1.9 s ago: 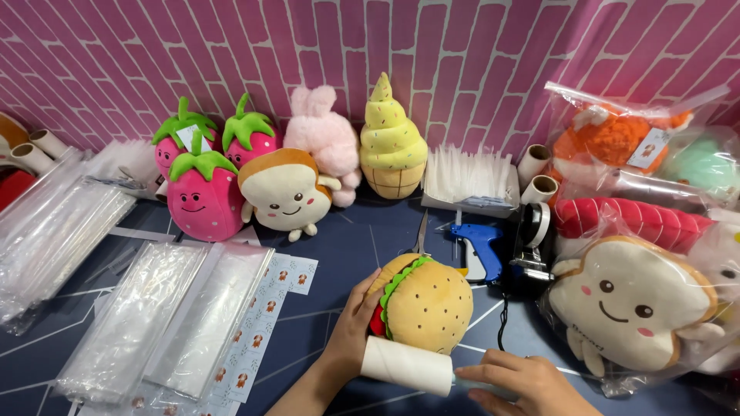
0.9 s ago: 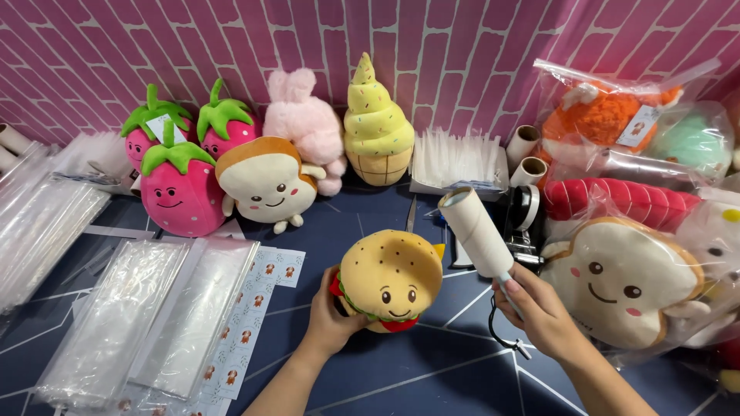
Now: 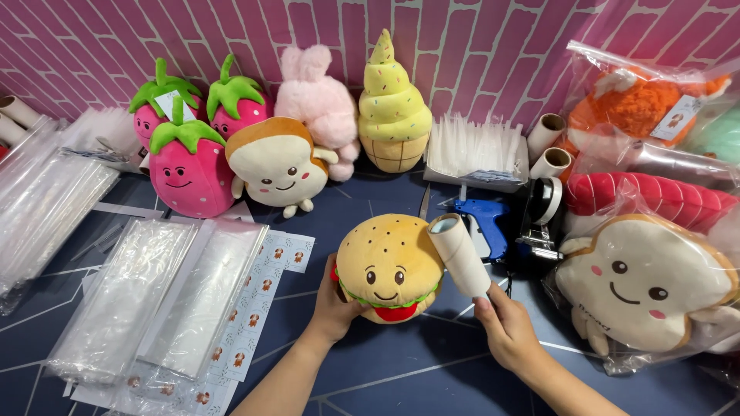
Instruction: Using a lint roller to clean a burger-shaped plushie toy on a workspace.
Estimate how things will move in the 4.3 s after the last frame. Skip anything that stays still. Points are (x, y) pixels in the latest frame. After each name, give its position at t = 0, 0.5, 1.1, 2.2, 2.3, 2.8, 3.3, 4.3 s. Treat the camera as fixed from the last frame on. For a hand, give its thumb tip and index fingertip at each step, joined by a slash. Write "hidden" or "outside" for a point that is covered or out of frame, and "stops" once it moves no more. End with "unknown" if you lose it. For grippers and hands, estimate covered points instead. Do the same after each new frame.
burger plushie: (388, 267) (410, 291) (409, 289) (414, 287) (413, 287) (412, 280) (410, 275) (403, 271)
white lint roller with light blue handle: (465, 265) (472, 253) (476, 281) (441, 350) (467, 299) (437, 346) (437, 328) (483, 258)
left hand: (371, 303)/(357, 253) (388, 323)/(372, 263) (391, 318)/(374, 263) (391, 323)/(376, 262) (391, 322)/(377, 262) (383, 314)/(374, 263) (392, 308)/(369, 266) (390, 298)/(370, 263)
right hand: (481, 300)/(473, 304) (501, 284)/(493, 268) (508, 308)/(517, 317) (484, 365)/(490, 356) (505, 322)/(517, 332) (476, 359)/(482, 354) (467, 347)/(479, 355) (493, 292)/(484, 309)

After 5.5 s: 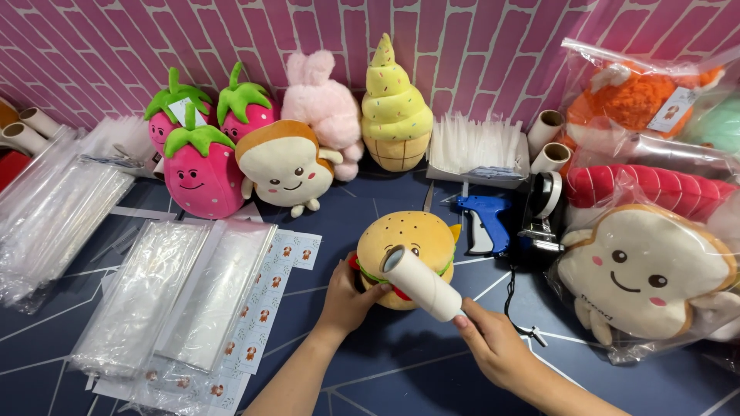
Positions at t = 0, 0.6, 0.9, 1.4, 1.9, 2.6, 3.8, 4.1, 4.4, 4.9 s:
burger plushie: (404, 258) (416, 281) (417, 279) (417, 274) (420, 281) (414, 270) (411, 270) (411, 268) (409, 269) (404, 262)
white lint roller with light blue handle: (430, 291) (477, 240) (484, 237) (483, 245) (477, 245) (428, 337) (462, 277) (460, 318) (472, 257) (479, 289)
left hand: (391, 285)/(376, 260) (401, 321)/(372, 250) (407, 327)/(382, 249) (410, 320)/(383, 252) (407, 320)/(386, 257) (401, 312)/(372, 242) (406, 307)/(377, 243) (405, 307)/(374, 243) (406, 307)/(375, 243) (398, 304)/(368, 240)
right hand: (458, 317)/(466, 332) (500, 266)/(477, 300) (504, 263)/(473, 290) (500, 271)/(476, 295) (511, 276)/(480, 285) (473, 354)/(474, 349) (494, 286)/(499, 303) (496, 293)/(500, 318) (501, 271)/(494, 297) (511, 289)/(506, 313)

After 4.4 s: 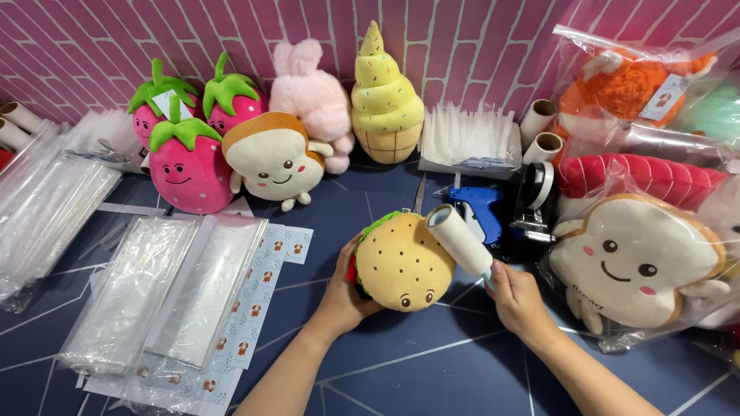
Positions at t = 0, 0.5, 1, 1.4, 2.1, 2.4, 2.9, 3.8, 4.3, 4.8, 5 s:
burger plushie: (401, 261) (396, 255) (392, 251) (391, 255) (401, 258) (400, 256) (403, 258) (395, 252) stops
white lint roller with light blue handle: (466, 248) (472, 281) (428, 313) (463, 256) (460, 243) (417, 329) (464, 233) (459, 240) (442, 270) (446, 256) (451, 258)
left hand: (398, 299)/(367, 235) (390, 297)/(360, 233) (386, 295)/(356, 236) (386, 296)/(362, 240) (393, 296)/(366, 241) (391, 295)/(363, 236) (399, 300)/(368, 242) (375, 280)/(349, 227) (386, 282)/(344, 221) (385, 280)/(359, 225) (388, 284)/(361, 230)
right hand: (495, 262)/(487, 288) (504, 280)/(499, 305) (464, 303)/(473, 317) (489, 272)/(479, 304) (496, 262)/(496, 291) (462, 324)/(489, 338) (493, 261)/(489, 262) (479, 272)/(481, 285) (471, 291)/(472, 291) (465, 286)/(477, 297) (473, 286)/(481, 295)

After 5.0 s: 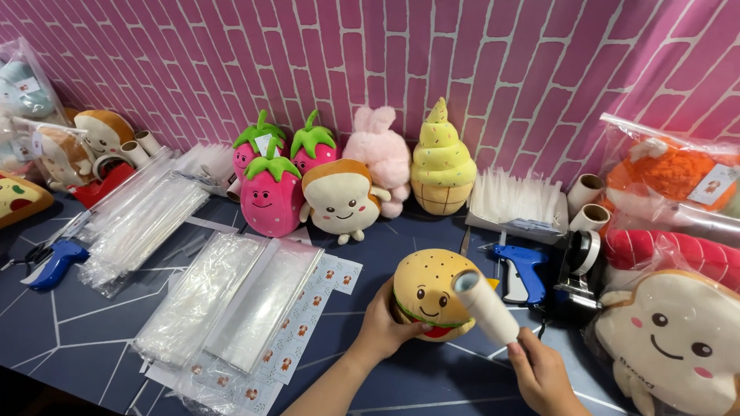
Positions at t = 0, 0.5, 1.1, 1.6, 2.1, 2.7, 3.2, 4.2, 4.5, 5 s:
burger plushie: (436, 295) (437, 296) (439, 308) (435, 297) (425, 293) (426, 293) (421, 297) (429, 297) (433, 299) (444, 299)
white lint roller with light blue handle: (491, 314) (468, 328) (485, 314) (503, 294) (490, 327) (472, 348) (485, 322) (470, 351) (502, 301) (460, 346)
left hand: (432, 325)/(409, 272) (431, 334)/(404, 273) (441, 356)/(408, 282) (434, 338)/(403, 275) (420, 327)/(400, 274) (411, 325)/(399, 277) (401, 321)/(402, 285) (416, 329)/(403, 278) (429, 342)/(402, 282) (434, 339)/(406, 275)
right hand: (512, 345)/(520, 358) (493, 356)/(501, 363) (507, 346)/(523, 360) (523, 331)/(521, 341) (514, 354)/(512, 358) (499, 370)/(495, 364) (506, 353)/(510, 365) (500, 370)/(510, 372) (526, 337)/(524, 334) (493, 367)/(492, 364)

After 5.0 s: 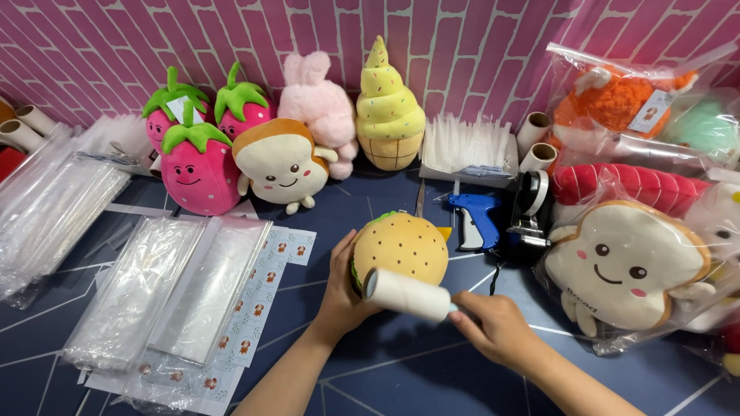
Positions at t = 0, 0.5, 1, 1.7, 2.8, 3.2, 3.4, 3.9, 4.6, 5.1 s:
burger plushie: (399, 257) (406, 265) (402, 271) (402, 272) (404, 271) (404, 266) (400, 266) (403, 264) (395, 254) (402, 261)
white lint roller with light blue handle: (420, 299) (426, 305) (443, 262) (447, 272) (466, 243) (426, 310) (452, 271) (427, 319) (422, 310) (459, 278)
left hand: (393, 298)/(358, 238) (399, 311)/(372, 253) (401, 312)/(374, 248) (398, 313)/(374, 249) (395, 313)/(368, 243) (391, 300)/(368, 241) (396, 312)/(368, 242) (390, 294)/(366, 242) (386, 292)/(358, 240) (403, 304)/(368, 245)
right hand: (453, 315)/(452, 311) (459, 327)/(473, 334) (476, 307)/(479, 291) (480, 317)/(482, 302) (498, 286)/(501, 275) (465, 337)/(464, 324) (483, 310)/(488, 294) (464, 343)/(460, 330) (456, 333)/(456, 320) (479, 310)/(482, 290)

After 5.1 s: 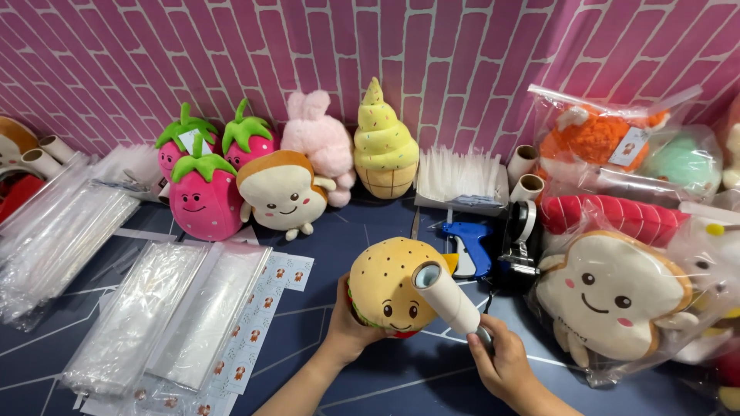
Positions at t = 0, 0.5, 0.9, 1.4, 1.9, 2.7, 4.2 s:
burger plushie: (395, 288) (393, 289) (391, 282) (387, 278) (380, 280) (365, 270) (382, 284)
white lint roller with light blue handle: (453, 306) (449, 298) (467, 297) (407, 349) (447, 297) (446, 300) (435, 334)
left hand: (395, 331)/(363, 272) (388, 326)/(364, 276) (379, 318)/(360, 263) (377, 314)/(353, 267) (352, 306)/(374, 269) (345, 300)/(357, 261) (346, 302)/(385, 274)
right hand: (473, 338)/(476, 319) (471, 330)/(465, 315) (480, 330)/(476, 321) (441, 363)/(432, 344) (465, 331)/(466, 338) (469, 332)/(465, 329) (463, 349)/(463, 334)

